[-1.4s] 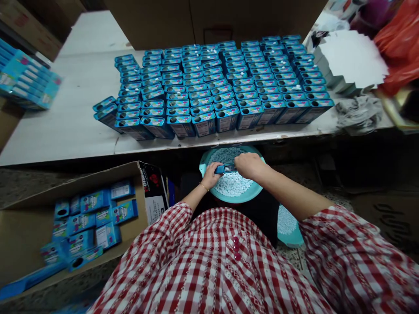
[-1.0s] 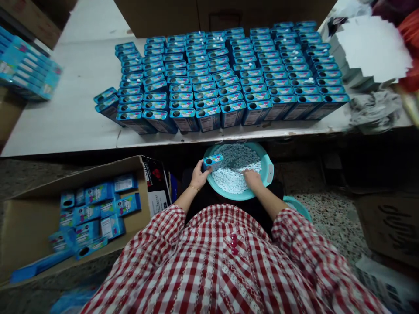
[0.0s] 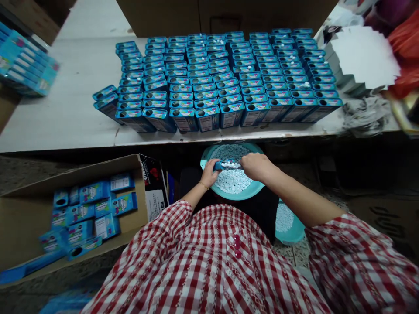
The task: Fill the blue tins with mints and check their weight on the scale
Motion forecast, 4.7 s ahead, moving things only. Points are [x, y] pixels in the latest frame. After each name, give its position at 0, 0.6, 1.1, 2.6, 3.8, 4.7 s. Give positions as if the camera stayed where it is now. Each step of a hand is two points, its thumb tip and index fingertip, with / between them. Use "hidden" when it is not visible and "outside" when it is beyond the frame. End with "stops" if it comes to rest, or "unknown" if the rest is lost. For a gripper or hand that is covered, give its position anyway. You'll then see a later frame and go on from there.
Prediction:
blue mint tin: [221, 166] [211, 160] [209, 159] [208, 160] [218, 162] [211, 169]
long metal scoop: [233, 166] [230, 171] [235, 176] [231, 179] [243, 162] [233, 173]
left hand: [220, 170]/[221, 162] [210, 168]/[207, 161] [208, 166]/[205, 159] [208, 168]/[203, 160] [216, 170]/[215, 161] [209, 175]/[213, 165]
right hand: [245, 165]/[242, 166] [242, 177]/[237, 176] [246, 179]/[238, 176] [242, 181]/[236, 179] [265, 169]/[255, 164] [255, 173]/[246, 171]

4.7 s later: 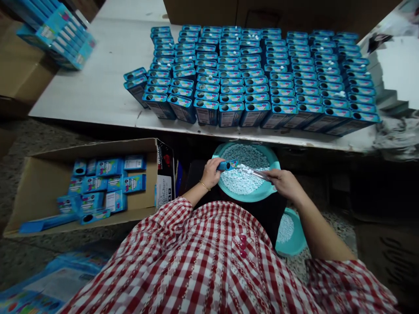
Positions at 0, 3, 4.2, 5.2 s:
blue mint tin: [227, 165] [138, 92] stops
long metal scoop: [254, 173] [94, 83] stops
teal basin of mints: [245, 172] [237, 151] [81, 86] [81, 86]
magenta plastic stool: hidden hidden [234, 177] [248, 173]
left hand: [220, 171]/[226, 162] [180, 204]/[180, 183] [121, 136]/[117, 128] [222, 187]/[217, 179]

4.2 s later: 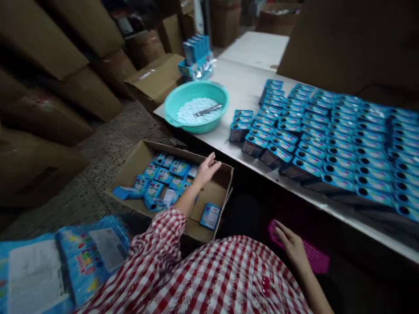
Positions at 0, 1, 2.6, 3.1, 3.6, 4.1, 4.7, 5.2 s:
magenta plastic stool: [304, 250] [315, 248] hidden hidden hidden hidden hidden hidden
left hand: [218, 162]/[215, 152] [290, 256]/[278, 237] [291, 268]/[289, 253] [217, 214]/[210, 198] [222, 231]/[220, 222] [218, 231]/[215, 231] [184, 251]/[182, 251] [175, 255]/[174, 245]
right hand: [276, 227]/[273, 220] [317, 250]/[315, 250] unknown

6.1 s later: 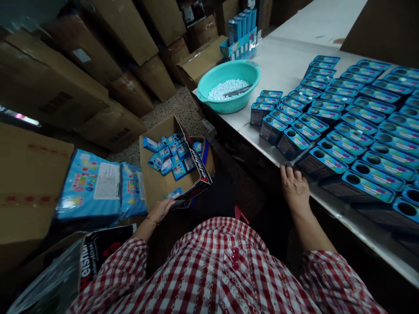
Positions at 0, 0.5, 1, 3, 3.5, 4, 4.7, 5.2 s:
teal basin of mints: [228, 86] [228, 86] [228, 86] [228, 86] [228, 86] [228, 86] [225, 83] [201, 72]
open cardboard box of tins: [173, 163] [169, 162] hidden hidden [166, 156] stops
pale green digital scale: hidden hidden hidden hidden hidden hidden [302, 79] [270, 87]
left hand: [174, 201]/[176, 200] [207, 191]/[207, 176] [332, 240]/[344, 239] outside outside [235, 100]/[235, 106] [210, 97]/[208, 98] [191, 93]/[192, 92]
right hand: [286, 178]/[280, 163] [280, 177]/[276, 167] [385, 303]/[371, 285] unknown

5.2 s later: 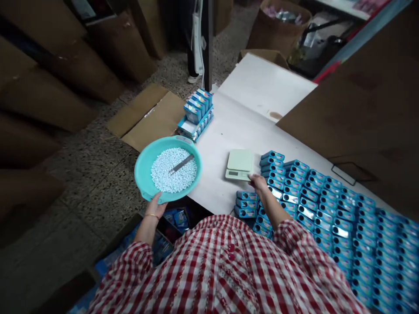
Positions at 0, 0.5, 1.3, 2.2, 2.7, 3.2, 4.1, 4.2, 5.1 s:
blue mint tin: [247, 195] [247, 195] [247, 195] [247, 195] [246, 196] [246, 197] [246, 195] [246, 194] [237, 160]
handful of white mints: hidden hidden hidden hidden [167, 181] [177, 186] [177, 181] stops
left hand: [162, 194]/[161, 188] [203, 199]/[201, 195] [183, 185]/[181, 182] [188, 175]/[186, 174] [165, 173]/[167, 173] [175, 177]/[176, 177] stops

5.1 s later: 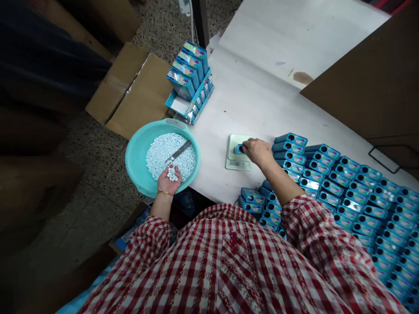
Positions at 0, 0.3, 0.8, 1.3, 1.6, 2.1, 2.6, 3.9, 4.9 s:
handful of white mints: [172, 174] [170, 173] [174, 171] [192, 177] [210, 184] [219, 191] hidden [197, 170] [175, 174]
left hand: [169, 168]/[171, 166] [166, 168]/[168, 166] [170, 166]/[172, 164] [189, 169]/[192, 170] [213, 180]/[215, 180] [219, 183]/[221, 184] unknown
right hand: [242, 145]/[243, 145] [275, 163]/[273, 159] [279, 181]/[276, 179] [214, 192]/[208, 183] [214, 194]/[208, 187] [229, 195]/[225, 190] [247, 154]/[246, 146] [244, 155]/[248, 146] [297, 164]/[295, 160]

